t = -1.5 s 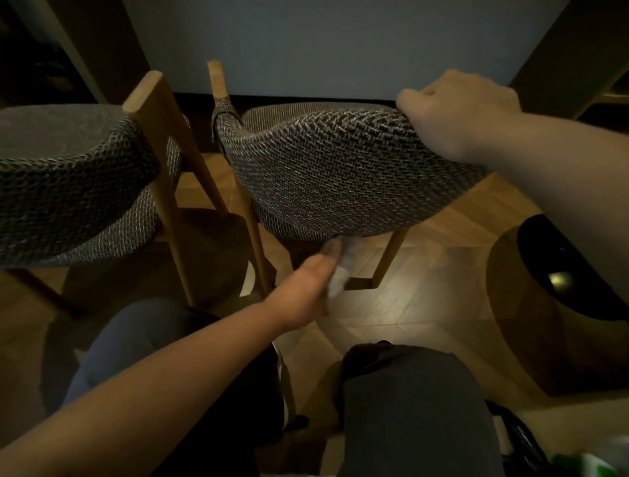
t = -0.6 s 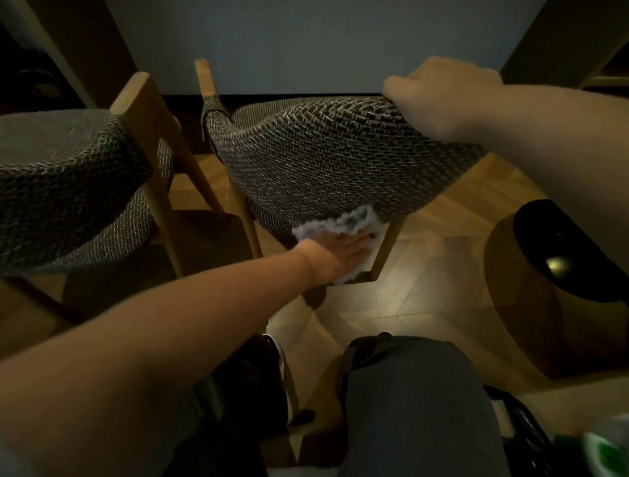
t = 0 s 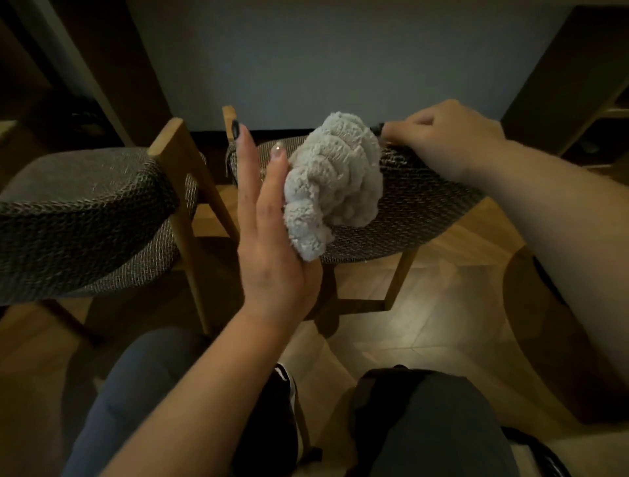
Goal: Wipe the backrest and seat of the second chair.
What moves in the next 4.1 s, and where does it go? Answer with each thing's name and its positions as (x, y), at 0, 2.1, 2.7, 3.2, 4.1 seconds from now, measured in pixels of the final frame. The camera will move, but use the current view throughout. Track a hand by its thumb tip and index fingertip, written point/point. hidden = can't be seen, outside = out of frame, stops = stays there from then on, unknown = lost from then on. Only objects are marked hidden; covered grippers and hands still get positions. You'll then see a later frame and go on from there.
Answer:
light gray textured cleaning cloth: (332, 182) hidden (346, 339) (442, 317) hidden

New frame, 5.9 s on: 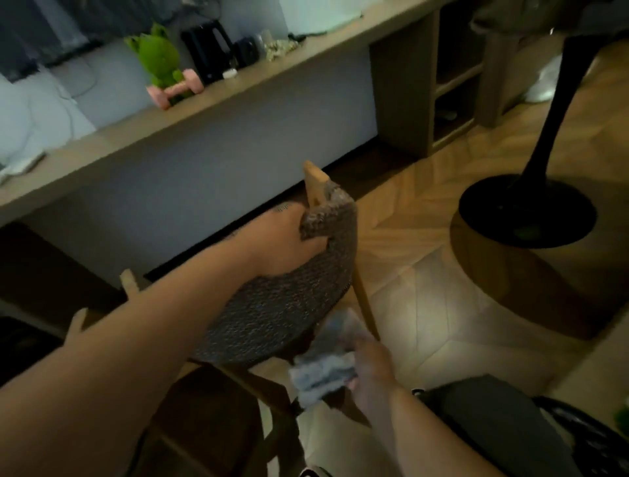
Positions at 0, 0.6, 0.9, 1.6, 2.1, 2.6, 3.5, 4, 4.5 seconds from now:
light gray textured cleaning cloth: (329, 362) (255, 245) (270, 227) (296, 227) (301, 227) (303, 219) (361, 200) (389, 225) (338, 327)
left hand: (326, 238)/(309, 219) (223, 328)/(215, 302) (223, 327)/(218, 303) (214, 337)/(198, 316) (219, 327)/(201, 303) (236, 325)/(214, 298) (309, 281)/(296, 259) stops
right hand: (346, 342)/(338, 337) (253, 308)/(205, 267) (289, 272)/(239, 240) (295, 269)/(255, 234) (298, 266)/(259, 227) (319, 259)/(265, 225) (370, 222)/(366, 193) (382, 237)/(384, 211) (349, 324)/(346, 301)

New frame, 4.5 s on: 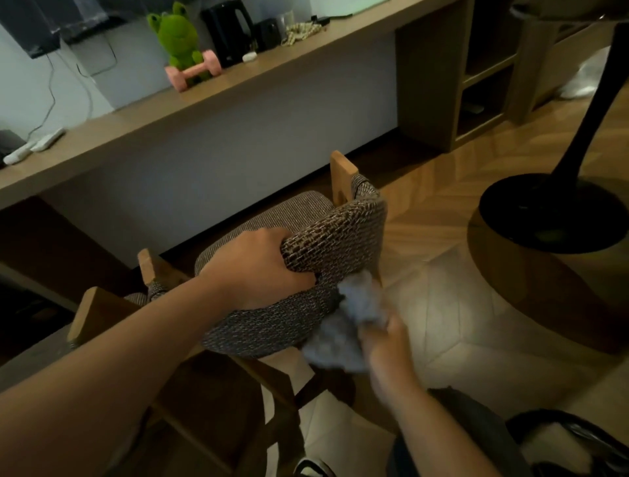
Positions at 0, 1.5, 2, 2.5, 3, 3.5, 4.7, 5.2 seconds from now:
light gray textured cleaning cloth: (347, 325) (179, 291) (132, 233) (119, 268) (157, 258) (169, 276) (212, 241) (222, 248)
left hand: (318, 273)/(304, 249) (108, 362)/(118, 344) (130, 303)/(153, 295) (77, 293)/(86, 288) (123, 257)/(141, 257) (137, 279)/(167, 266) (187, 272)/(191, 269) (194, 280)/(199, 284)
right hand: (359, 323)/(357, 298) (161, 320)/(126, 307) (125, 226)/(105, 227) (139, 285)/(99, 277) (156, 265)/(156, 263) (177, 272)/(163, 279) (219, 250)/(205, 247) (221, 269)/(212, 256)

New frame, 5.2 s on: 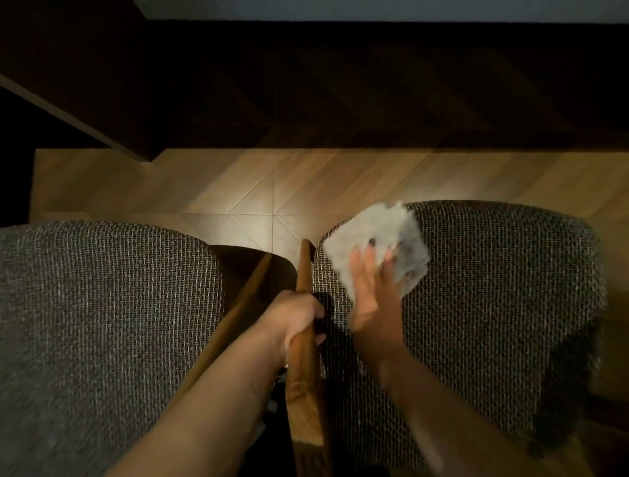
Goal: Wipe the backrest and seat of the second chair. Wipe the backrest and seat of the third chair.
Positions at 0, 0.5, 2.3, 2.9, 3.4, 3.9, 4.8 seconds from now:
light gray textured cleaning cloth: (377, 250) (508, 209) hidden outside hidden hidden outside
right hand: (362, 299)/(355, 254) (473, 251)/(485, 217) unknown

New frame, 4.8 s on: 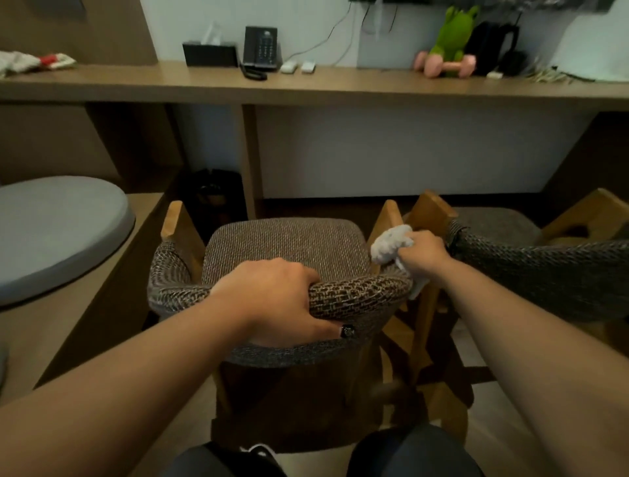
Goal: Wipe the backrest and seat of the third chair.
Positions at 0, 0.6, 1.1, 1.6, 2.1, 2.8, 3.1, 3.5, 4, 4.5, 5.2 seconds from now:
light gray textured cleaning cloth: (395, 248) (412, 273) (407, 264) (359, 256) (362, 264) (252, 242) (354, 269) (342, 289) (279, 286) (263, 285) (214, 276)
left hand: (348, 326)/(325, 292) (348, 322)/(322, 290) (343, 321)/(321, 290) (341, 318)/(315, 289) (340, 316)/(310, 239) (204, 287)/(184, 249) (321, 298)/(351, 214) (359, 319)/(340, 287) (293, 314)/(276, 296) (276, 315)/(264, 280) (214, 297)/(212, 277)
right hand: (399, 251)/(400, 243) (424, 282)/(403, 261) (423, 274)/(393, 240) (385, 300)/(354, 268) (389, 295)/(357, 260) (354, 252)/(349, 237) (384, 273)/(374, 266) (385, 267)/(367, 285) (382, 263)/(365, 282) (336, 257)/(342, 292) (347, 265)/(331, 286)

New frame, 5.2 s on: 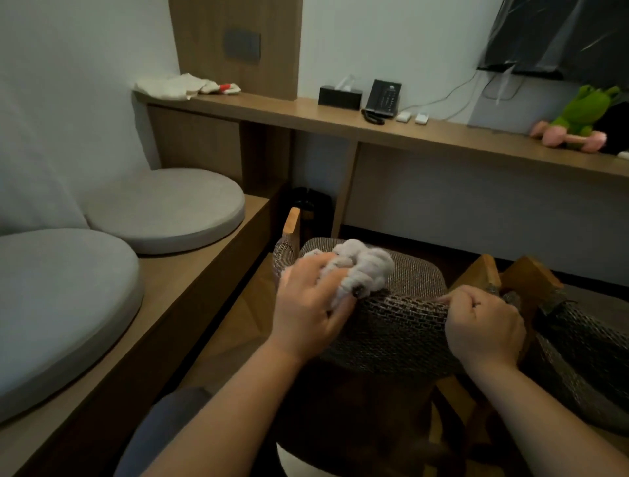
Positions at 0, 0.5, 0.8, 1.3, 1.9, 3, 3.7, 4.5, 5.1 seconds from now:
light gray textured cleaning cloth: (354, 269) (280, 232) (307, 254) (288, 236) (334, 272) (487, 407) (496, 330) (489, 280) (516, 343)
left hand: (354, 284)/(348, 270) (268, 232)/(273, 235) (297, 239)/(292, 261) (274, 225)/(278, 240) (327, 256)/(343, 265) (409, 330)/(422, 306) (394, 275)/(370, 303) (401, 236)/(383, 259) (472, 310)/(483, 288)

